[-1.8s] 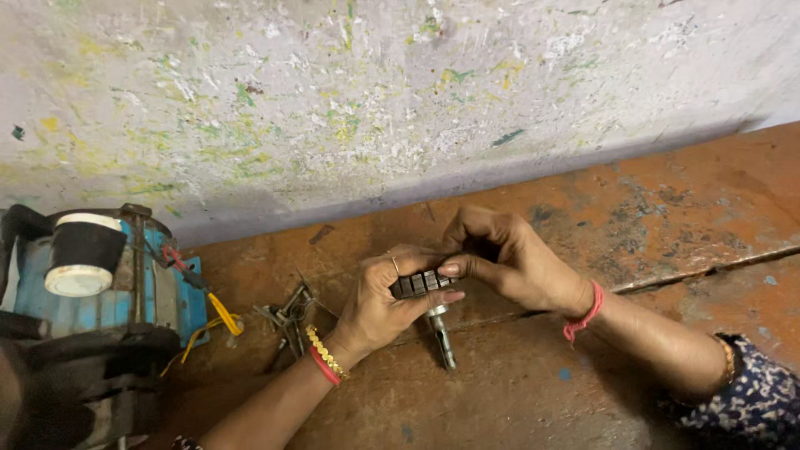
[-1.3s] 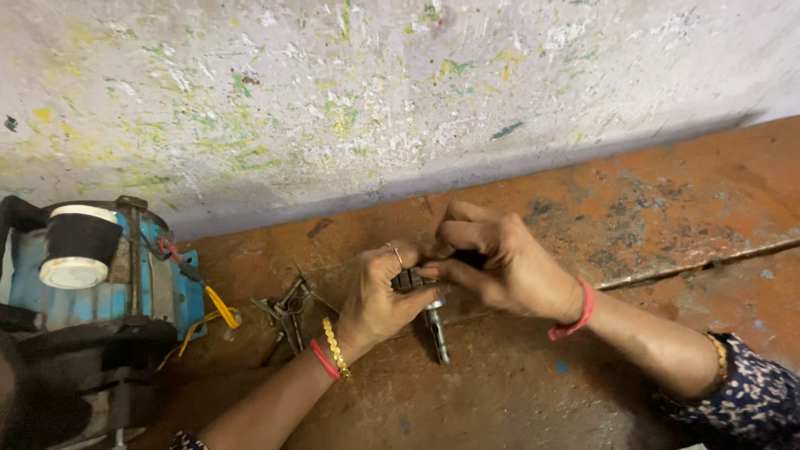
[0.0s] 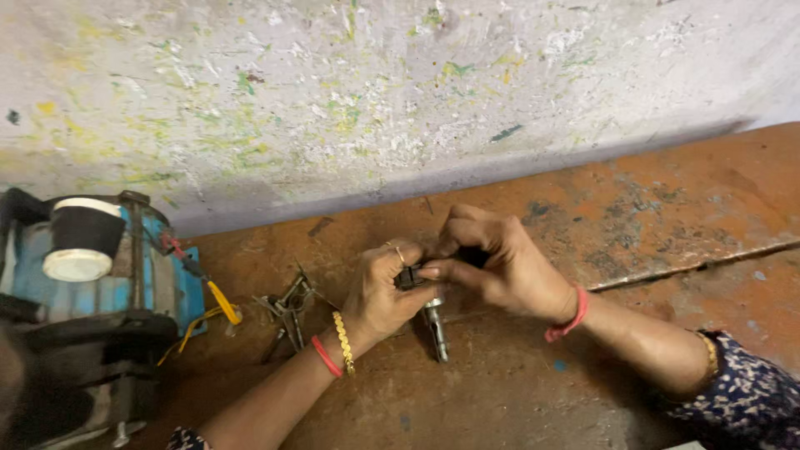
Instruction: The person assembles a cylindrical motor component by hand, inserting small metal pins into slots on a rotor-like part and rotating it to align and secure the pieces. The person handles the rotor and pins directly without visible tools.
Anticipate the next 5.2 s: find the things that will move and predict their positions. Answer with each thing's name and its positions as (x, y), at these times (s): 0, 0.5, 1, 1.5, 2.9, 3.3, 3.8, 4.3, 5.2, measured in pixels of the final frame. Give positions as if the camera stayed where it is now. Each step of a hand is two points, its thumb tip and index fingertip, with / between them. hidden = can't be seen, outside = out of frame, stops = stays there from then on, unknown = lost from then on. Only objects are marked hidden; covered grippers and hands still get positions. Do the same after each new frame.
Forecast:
left hand: (438, 286)/(421, 272) (447, 292)/(422, 264) (449, 287)/(434, 256) (449, 283)/(435, 263) (440, 290)/(417, 264) (452, 293)/(442, 270) (447, 290)/(432, 273) (454, 292)/(426, 277) (446, 287)/(422, 277)
right hand: (435, 274)/(449, 264) (461, 221)/(469, 230) (445, 271)/(451, 263) (444, 265)/(457, 257) (456, 250)/(464, 248) (449, 282)/(457, 270) (440, 285)/(455, 274) (446, 280)/(463, 272) (439, 286)/(457, 276)

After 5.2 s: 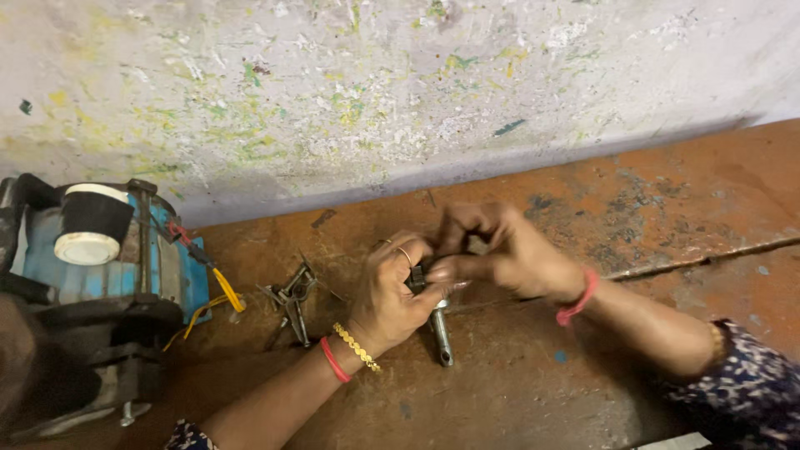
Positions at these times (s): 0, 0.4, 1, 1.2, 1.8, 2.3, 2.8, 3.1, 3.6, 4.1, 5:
left hand: (446, 278)/(422, 267) (456, 277)/(433, 259) (454, 276)/(432, 263) (455, 276)/(428, 266) (455, 279)/(427, 262) (441, 279)/(423, 266) (468, 299)/(446, 274) (457, 282)/(423, 272) (448, 280)/(420, 267) (450, 283)/(415, 267) (455, 282)/(421, 266)
right hand: (439, 276)/(458, 266) (442, 260)/(464, 247) (445, 277)/(460, 260) (445, 272)/(468, 255) (445, 270)/(455, 260) (465, 209)/(480, 210) (460, 257)/(453, 248) (443, 269)/(450, 261) (438, 277)/(457, 265) (443, 277)/(446, 266) (444, 273)/(448, 263)

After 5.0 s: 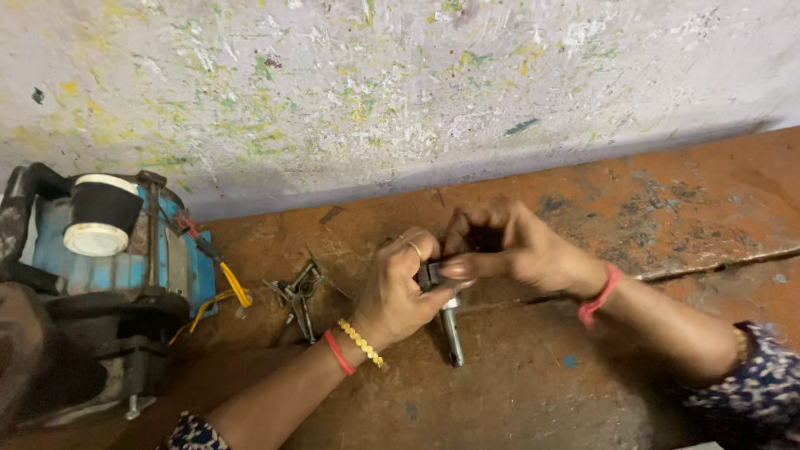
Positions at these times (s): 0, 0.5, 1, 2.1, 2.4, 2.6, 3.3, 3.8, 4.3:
left hand: (463, 283)/(429, 266) (461, 281)/(436, 264) (465, 282)/(436, 267) (455, 280)/(436, 262) (459, 278)/(435, 261) (461, 281)/(432, 264) (449, 285)/(427, 265) (465, 283)/(469, 254) (465, 281)/(461, 251)
right hand: (453, 274)/(458, 264) (450, 272)/(457, 260) (454, 272)/(457, 251) (447, 277)/(458, 249) (441, 272)/(457, 250) (452, 270)/(457, 246) (461, 265)/(472, 254) (472, 247)/(479, 244) (449, 261)/(442, 230)

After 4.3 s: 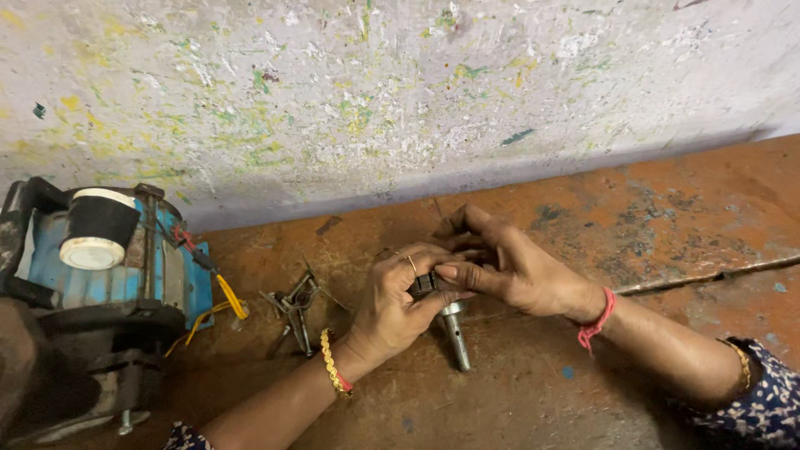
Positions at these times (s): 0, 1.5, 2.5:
left hand: (461, 292)/(456, 262) (458, 294)/(453, 278) (452, 293)/(449, 271)
right hand: (445, 272)/(437, 241) (428, 288)/(422, 239) (420, 285)/(427, 236)

